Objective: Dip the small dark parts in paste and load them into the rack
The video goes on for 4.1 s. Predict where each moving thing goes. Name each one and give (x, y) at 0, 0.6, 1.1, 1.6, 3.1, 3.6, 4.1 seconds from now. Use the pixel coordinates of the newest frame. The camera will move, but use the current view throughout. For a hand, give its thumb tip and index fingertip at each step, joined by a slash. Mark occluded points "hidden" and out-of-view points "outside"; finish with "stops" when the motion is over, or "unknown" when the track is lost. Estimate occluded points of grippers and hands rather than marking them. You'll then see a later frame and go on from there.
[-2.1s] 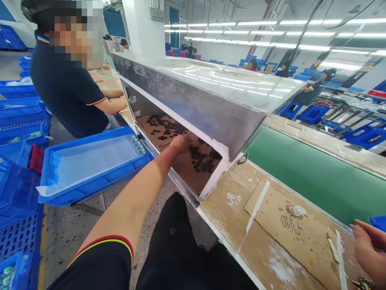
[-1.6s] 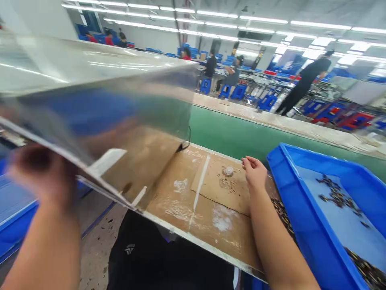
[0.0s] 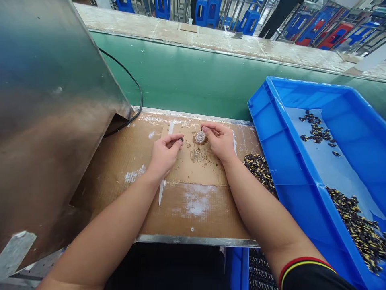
small dark brown plastic part: (182, 139) (182, 140) (183, 140) (182, 141) (179, 139) (195, 151) (192, 150)
small black and yellow plastic part: (201, 129) (201, 130) (201, 130) (202, 130) (214, 125) (204, 152) (212, 151)
left hand: (184, 141)/(184, 135) (183, 142)/(185, 136) (183, 142)/(185, 137) (183, 141)/(184, 136) (180, 137)/(179, 139) (193, 154)/(196, 150) (193, 152)/(191, 150)
right hand: (203, 128)/(201, 125) (203, 129)/(201, 127) (203, 129)/(201, 127) (204, 129)/(202, 126) (216, 123)/(216, 121) (208, 151)/(210, 150) (215, 149)/(213, 146)

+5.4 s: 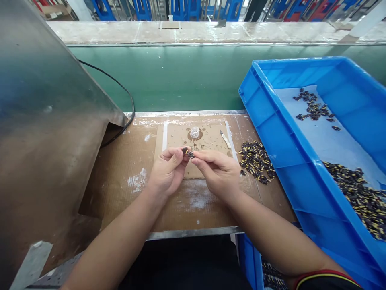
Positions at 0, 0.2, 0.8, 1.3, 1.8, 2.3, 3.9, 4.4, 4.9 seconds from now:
small dark brown plastic part: (185, 151) (186, 151) (190, 149) (194, 147) (194, 150) (189, 153) (300, 268) (226, 194) (220, 185)
small black and yellow plastic part: (191, 154) (190, 154) (194, 151) (197, 148) (198, 151) (193, 156) (310, 270) (232, 193) (228, 187)
left hand: (183, 151)/(181, 154) (185, 152)/(182, 154) (191, 156)/(190, 150) (193, 159)/(197, 150) (194, 162)/(198, 152) (189, 161)/(192, 158) (230, 208)/(240, 206) (222, 203)/(228, 191) (218, 192)/(223, 183)
right hand: (193, 163)/(192, 155) (193, 162)/(192, 155) (196, 158)/(195, 153) (199, 156)/(199, 151) (201, 157)/(200, 156) (197, 163)/(194, 165) (317, 281)/(302, 259) (238, 194)/(235, 186) (236, 186)/(228, 182)

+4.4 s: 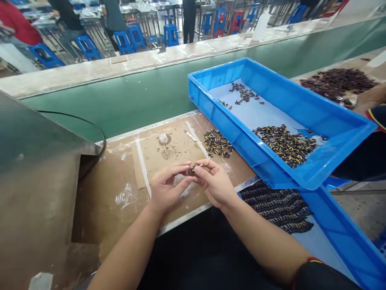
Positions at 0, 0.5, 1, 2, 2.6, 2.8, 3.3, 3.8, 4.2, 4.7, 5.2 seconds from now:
small dark brown plastic part: (190, 172) (184, 167) (182, 165) hidden hidden hidden hidden hidden hidden (151, 151) (150, 154)
small black and yellow plastic part: (194, 169) (189, 166) (192, 169) (169, 129) (160, 133) (160, 133) (160, 134) (160, 133) (160, 134) (162, 130) (160, 146)
left hand: (191, 179)/(189, 168) (185, 173)/(184, 164) (183, 171)/(182, 162) (155, 152)/(153, 148) (156, 151)/(155, 149) (156, 151)/(155, 149) (156, 152)/(156, 149) (156, 152)/(157, 149) (155, 151)/(156, 149) (151, 152)/(152, 149) (147, 152)/(150, 154)
right hand: (195, 167)/(196, 164) (192, 162)/(191, 164) (195, 166)/(193, 166) (169, 127)/(170, 126) (162, 132)/(157, 131) (161, 133)/(157, 132) (161, 133)/(158, 132) (162, 131)/(157, 131) (162, 132)/(157, 133) (164, 128)/(159, 129) (162, 148)/(160, 142)

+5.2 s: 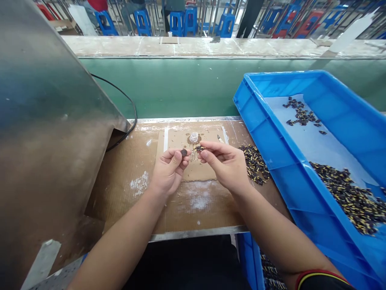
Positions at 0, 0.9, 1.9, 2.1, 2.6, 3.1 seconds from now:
small dark brown plastic part: (184, 153) (187, 155) (189, 154) (190, 155) (193, 150) (191, 152)
small black and yellow plastic part: (199, 149) (191, 157) (192, 156) (193, 156) (197, 151) (194, 152)
left hand: (183, 151)/(182, 152) (185, 153)/(187, 155) (191, 157)/(190, 154) (192, 158)/(190, 154) (197, 158)/(196, 148) (193, 158)/(194, 150)
right hand: (201, 153)/(201, 145) (195, 162)/(192, 160) (198, 161)/(192, 158) (198, 162)/(193, 159) (202, 155)/(200, 148) (198, 157)/(196, 151)

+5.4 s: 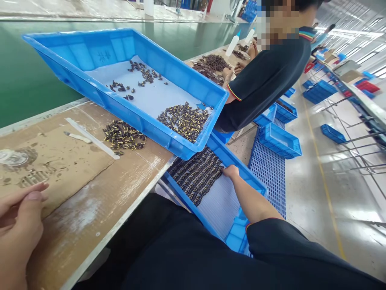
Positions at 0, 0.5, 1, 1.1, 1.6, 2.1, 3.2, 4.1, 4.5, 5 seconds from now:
small dark brown plastic part: hidden hidden hidden hidden (118, 248) (112, 273) (104, 265) (92, 257) stops
small black and yellow plastic part: hidden hidden (205, 169) (189, 184) (123, 246) (116, 271) (110, 266) (98, 253) (102, 246) (96, 246)
right hand: (222, 168)/(225, 168) (222, 169)/(225, 169) (209, 170)/(208, 172) (193, 182)/(193, 185) (131, 245)/(112, 246) (124, 270)/(105, 274) (122, 263)/(102, 266) (113, 247)/(85, 260) (106, 247)/(93, 249) (101, 243)/(101, 239)

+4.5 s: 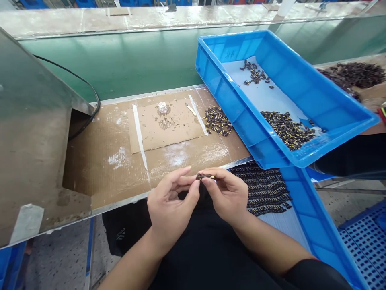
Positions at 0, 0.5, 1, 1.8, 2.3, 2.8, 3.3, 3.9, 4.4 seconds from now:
small dark brown plastic part: (198, 177) (198, 176) (197, 177) (161, 133) (159, 129) (157, 126) (156, 124) stops
small black and yellow plastic part: (207, 176) (202, 174) (201, 176) (191, 106) (158, 99) (159, 101) (163, 91) (161, 101) (161, 102)
left hand: (198, 183)/(190, 169) (198, 178)/(186, 167) (196, 177)/(180, 177) (160, 135)/(161, 131) (160, 134)/(163, 134) (159, 133)/(162, 134) (154, 124)/(155, 123) (152, 126)/(156, 122) (151, 127)/(155, 123)
right hand: (204, 180)/(202, 174) (203, 175)/(201, 173) (202, 172)/(200, 177) (192, 102)/(188, 104) (161, 97)/(156, 99) (160, 100)/(156, 102) (166, 91)/(163, 91) (164, 97)/(160, 99) (161, 101)/(160, 102)

